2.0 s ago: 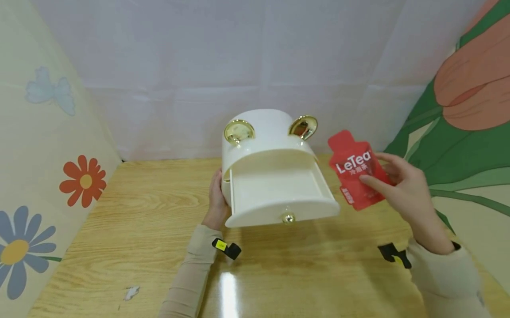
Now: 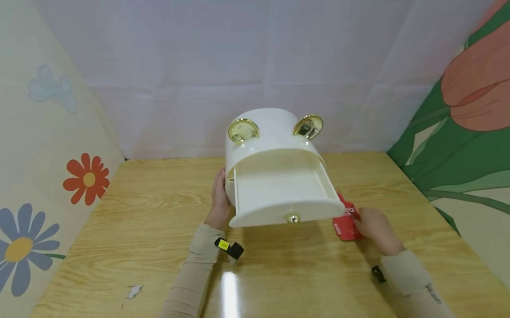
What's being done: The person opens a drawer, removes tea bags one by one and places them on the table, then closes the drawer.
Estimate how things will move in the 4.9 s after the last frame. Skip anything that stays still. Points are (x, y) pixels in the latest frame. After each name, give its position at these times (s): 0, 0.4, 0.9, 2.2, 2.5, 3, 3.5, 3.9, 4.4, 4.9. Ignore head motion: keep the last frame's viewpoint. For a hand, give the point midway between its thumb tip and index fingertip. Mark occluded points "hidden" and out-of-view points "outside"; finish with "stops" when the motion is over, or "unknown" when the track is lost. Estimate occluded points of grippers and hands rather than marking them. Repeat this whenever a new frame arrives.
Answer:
white arch-fronted drawer with gold knob: (284, 194) (284, 194) (284, 194) (284, 194) (284, 194) (285, 194) (285, 194) (285, 192) (283, 188) (281, 184)
right hand: (368, 223) (367, 212) (367, 196) (333, 219) (317, 224) (301, 223) (300, 222) (301, 215) (297, 210) (294, 197)

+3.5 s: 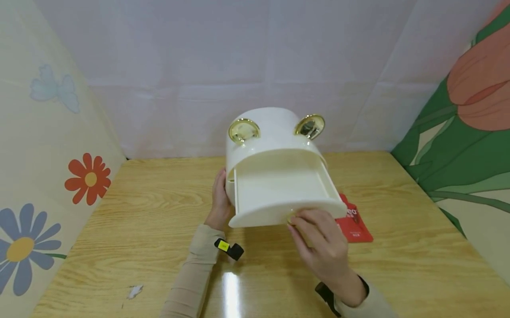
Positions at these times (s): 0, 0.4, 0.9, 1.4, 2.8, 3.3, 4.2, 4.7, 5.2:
white arch-fronted drawer with gold knob: (286, 194) (286, 193) (284, 189) (282, 185) (279, 169) stops
right hand: (301, 224) (302, 217) (298, 211) (295, 199) (288, 172) (287, 171) (288, 191) stops

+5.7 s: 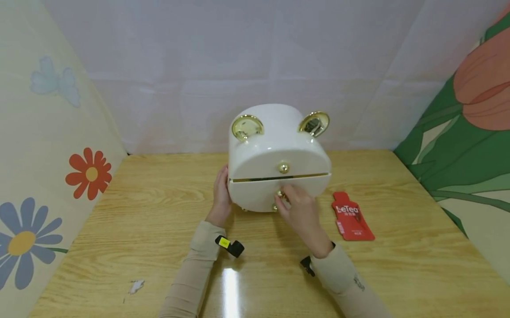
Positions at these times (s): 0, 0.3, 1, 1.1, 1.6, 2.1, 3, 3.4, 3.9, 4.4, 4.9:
white rectangular drawer with gold knob: (280, 191) (280, 192) (282, 195) (282, 196) (283, 198) (285, 201) (287, 204) (288, 206) (288, 209) stops
right hand: (289, 195) (290, 197) (293, 204) (294, 205) (295, 210) (297, 216) (299, 226) (300, 230) (301, 235) (302, 241) (304, 240)

